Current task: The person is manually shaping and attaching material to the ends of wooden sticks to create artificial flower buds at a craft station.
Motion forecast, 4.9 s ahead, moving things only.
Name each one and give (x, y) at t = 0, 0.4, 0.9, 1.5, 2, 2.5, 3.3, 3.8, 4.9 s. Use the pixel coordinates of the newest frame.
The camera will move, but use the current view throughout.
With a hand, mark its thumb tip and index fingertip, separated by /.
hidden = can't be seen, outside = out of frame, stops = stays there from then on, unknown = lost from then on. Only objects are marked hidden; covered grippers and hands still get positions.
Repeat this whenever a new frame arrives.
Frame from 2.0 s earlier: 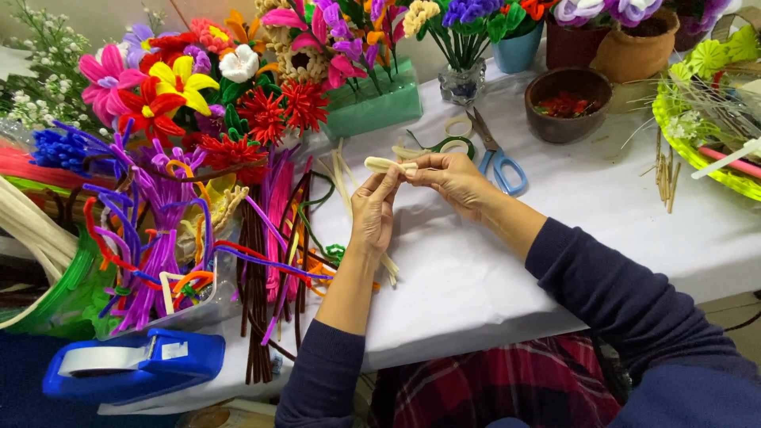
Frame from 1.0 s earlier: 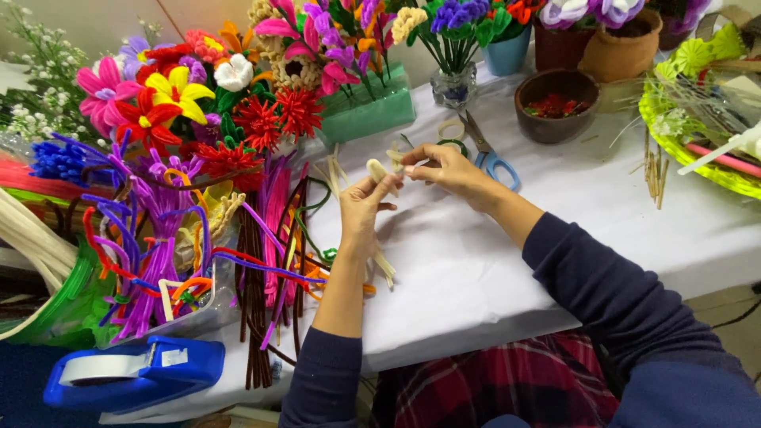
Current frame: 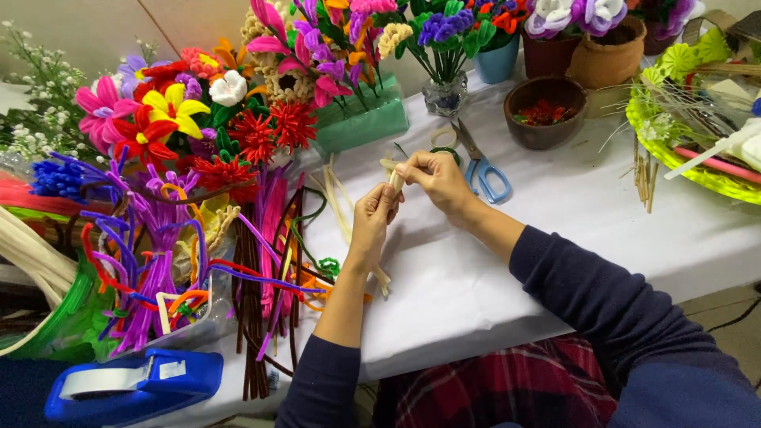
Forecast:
cream pipe-cleaner petal: (396, 181) (397, 182) (403, 184) (399, 182) (374, 173) (375, 177) (376, 178) (371, 184) (362, 184)
left hand: (390, 183)/(402, 200) (394, 187)/(404, 206) (403, 190)/(409, 205) (403, 192)/(408, 205) (378, 182)/(388, 191) (385, 186)/(384, 188) (387, 190)/(379, 182) (390, 191)/(384, 184) (378, 184)/(372, 176)
right hand: (394, 168)/(400, 182) (399, 170)/(401, 179) (400, 170)/(402, 178) (396, 173)/(396, 180) (385, 183)/(386, 172) (385, 191)/(383, 174) (389, 195)/(382, 174) (389, 195)/(381, 178) (376, 191)/(379, 172)

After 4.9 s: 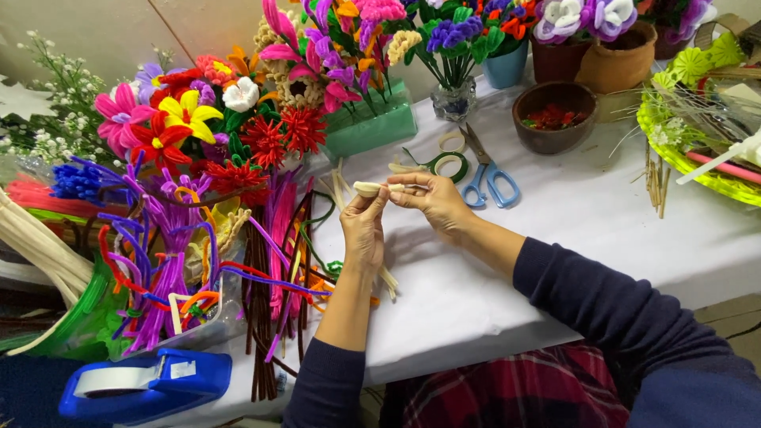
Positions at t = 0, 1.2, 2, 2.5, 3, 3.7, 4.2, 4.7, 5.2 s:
cream pipe-cleaner petal: (371, 189) (385, 190) (391, 184) (385, 183) (381, 186) (374, 188) (379, 184) stops
left hand: (387, 189)/(381, 181) (400, 195)/(398, 197) (399, 192)/(395, 187) (396, 194)/(390, 185) (397, 192)/(393, 187) (384, 187)/(381, 185) (388, 189)/(392, 191) (396, 188)/(395, 198) (392, 192)/(393, 200)
right hand: (385, 196)/(388, 177) (404, 204)/(402, 207) (401, 204)/(396, 197) (401, 199)/(400, 193) (398, 204)/(395, 195) (397, 199)/(396, 199) (395, 201)/(397, 200) (401, 206)/(401, 205) (394, 204)/(398, 208)

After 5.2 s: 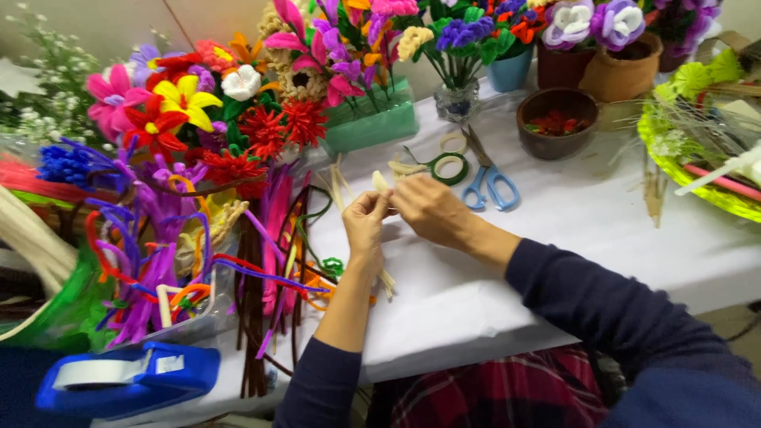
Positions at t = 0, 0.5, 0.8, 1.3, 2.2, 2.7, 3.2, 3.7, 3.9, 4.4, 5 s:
cream pipe-cleaner petal: (380, 183) (402, 181) (409, 185) (408, 183) (409, 186) (409, 188) (411, 188) (363, 176) (365, 176) (403, 184) (402, 185)
left hand: (391, 189)/(392, 197) (405, 194)/(406, 200) (415, 199)/(414, 203) (409, 195)/(411, 198) (414, 201)/(413, 201) (412, 198)/(412, 196) (416, 194)/(415, 194) (370, 183)/(374, 190) (376, 187)/(376, 188) (406, 197)/(408, 195) (400, 193)/(401, 193)
right hand: (393, 201)/(397, 205) (410, 170)/(404, 181) (401, 179)/(401, 182) (408, 172)/(409, 179) (403, 173)/(405, 183) (401, 172)/(405, 183) (401, 174)/(394, 184) (441, 146)/(440, 143) (429, 176)/(422, 161) (395, 186)/(395, 185) (400, 186)/(401, 180)

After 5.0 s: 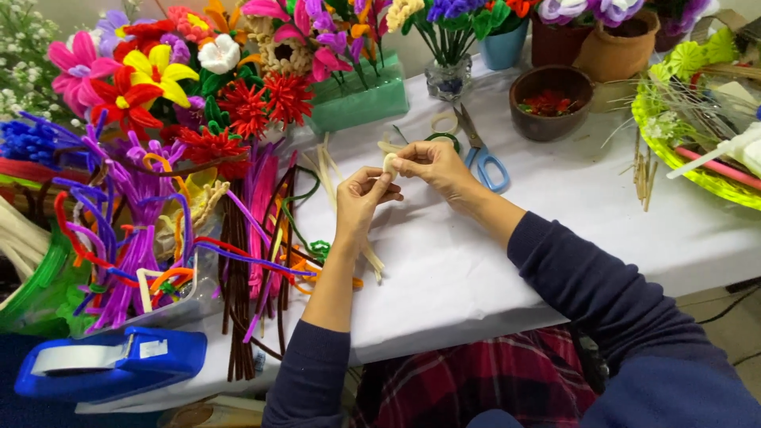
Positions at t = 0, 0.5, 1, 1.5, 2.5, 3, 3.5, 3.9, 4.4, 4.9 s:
cream pipe-cleaner petal: (391, 165) (397, 171) (393, 163) (354, 158) (367, 164) (377, 169) (344, 170) (350, 169) (365, 170) (372, 172)
cream pipe-cleaner petal: (389, 147) (389, 147) (389, 147) (389, 147) (381, 154) (389, 158) (354, 159) (363, 158) (381, 159) (385, 169)
left hand: (389, 174)/(391, 173) (405, 180)/(403, 175) (399, 174)/(399, 175) (359, 164)/(360, 166) (386, 167)/(384, 161) (396, 175)/(391, 167) (364, 169)/(362, 167) (374, 170)/(369, 166) (385, 171)/(382, 165) (397, 178)/(392, 172)
right hand: (389, 166)/(391, 160) (386, 164)/(387, 168) (387, 159)/(392, 169) (410, 164)/(405, 156) (388, 172)/(386, 167) (393, 161)/(393, 168) (394, 175)/(380, 151) (392, 177)/(395, 171) (390, 155)/(392, 126) (390, 158)/(392, 160)

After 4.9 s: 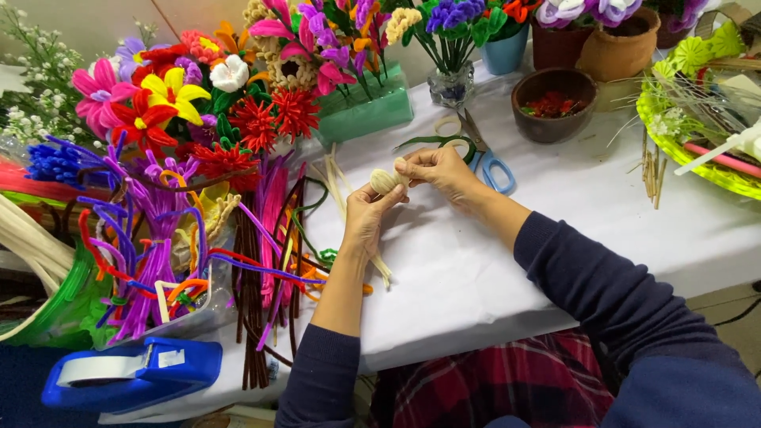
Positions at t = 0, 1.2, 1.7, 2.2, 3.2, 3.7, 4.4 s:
cream pipe-cleaner petal: (390, 180) (390, 167) (391, 164) (392, 164) (392, 167) (384, 167) (384, 165)
left hand: (404, 187)/(399, 181) (403, 188)/(401, 182) (400, 181)/(399, 181) (399, 183)/(399, 181) (407, 189)/(405, 185) (374, 182)/(372, 175) (320, 172)/(324, 164)
right hand: (396, 169)/(399, 170) (395, 169)/(394, 165) (395, 178)/(396, 178) (400, 175)/(400, 174) (402, 170)/(402, 176) (415, 169)/(412, 163) (382, 218)/(369, 196)

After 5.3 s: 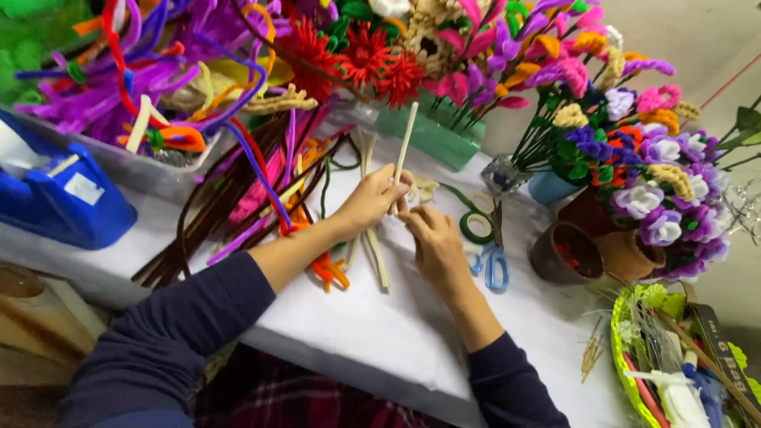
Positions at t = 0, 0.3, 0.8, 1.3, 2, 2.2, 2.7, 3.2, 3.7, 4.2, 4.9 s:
long cream pipe cleaner: (404, 149) (411, 198) (412, 176) (413, 178) (427, 184) (431, 195) (429, 201) (433, 199) (432, 201) (429, 190) (400, 163)
left hand: (409, 187)/(414, 180) (411, 188)/(421, 187) (416, 191)/(425, 204) (417, 187)/(427, 200) (417, 186)/(416, 211) (421, 197)/(416, 224) (421, 215)/(414, 229) (421, 217)/(416, 231) (422, 222)/(417, 233) (415, 199)/(416, 198) (413, 172)/(425, 174)
right hand: (407, 225)/(399, 219) (430, 204)/(428, 201) (420, 202)/(416, 189) (418, 198)/(429, 185) (409, 206)/(430, 193) (437, 189)/(437, 182) (459, 184)/(454, 179) (452, 186)/(453, 189) (455, 183)/(457, 193) (466, 182)/(463, 188) (420, 203)/(418, 207)

